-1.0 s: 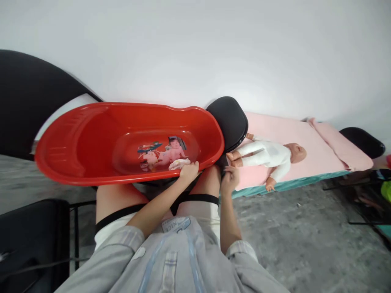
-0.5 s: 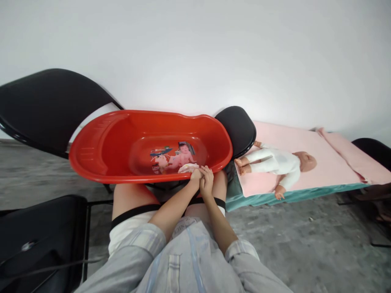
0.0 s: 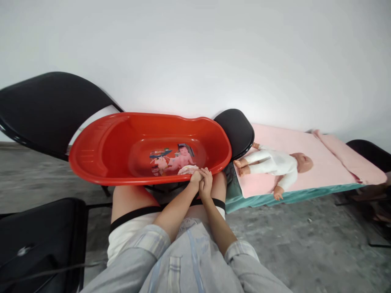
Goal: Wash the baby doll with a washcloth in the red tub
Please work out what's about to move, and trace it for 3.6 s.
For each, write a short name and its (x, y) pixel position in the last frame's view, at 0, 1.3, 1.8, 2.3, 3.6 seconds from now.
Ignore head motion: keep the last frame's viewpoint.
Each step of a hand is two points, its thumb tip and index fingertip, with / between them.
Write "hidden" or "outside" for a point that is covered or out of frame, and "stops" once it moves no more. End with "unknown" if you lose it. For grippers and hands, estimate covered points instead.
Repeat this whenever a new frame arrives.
right hand: (202, 180)/(198, 172) (202, 179)/(198, 172) (202, 180)/(198, 173) (204, 179)/(199, 173) (305, 169)/(285, 163)

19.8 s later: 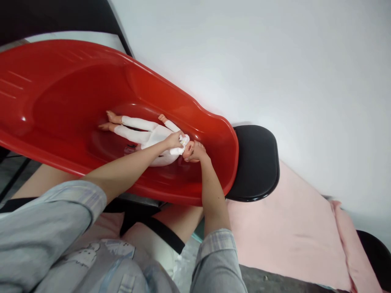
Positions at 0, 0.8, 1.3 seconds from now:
small pale patterned washcloth: (181, 144) (169, 161) (179, 130)
left hand: (182, 147)/(184, 138) (174, 161)/(181, 156) (176, 138)/(179, 129)

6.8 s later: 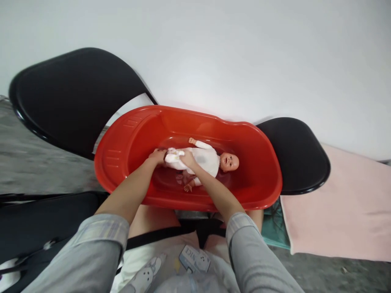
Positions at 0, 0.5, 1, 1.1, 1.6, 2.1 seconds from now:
small pale patterned washcloth: hidden (211, 148) (188, 146) (187, 146) (169, 150) (211, 157)

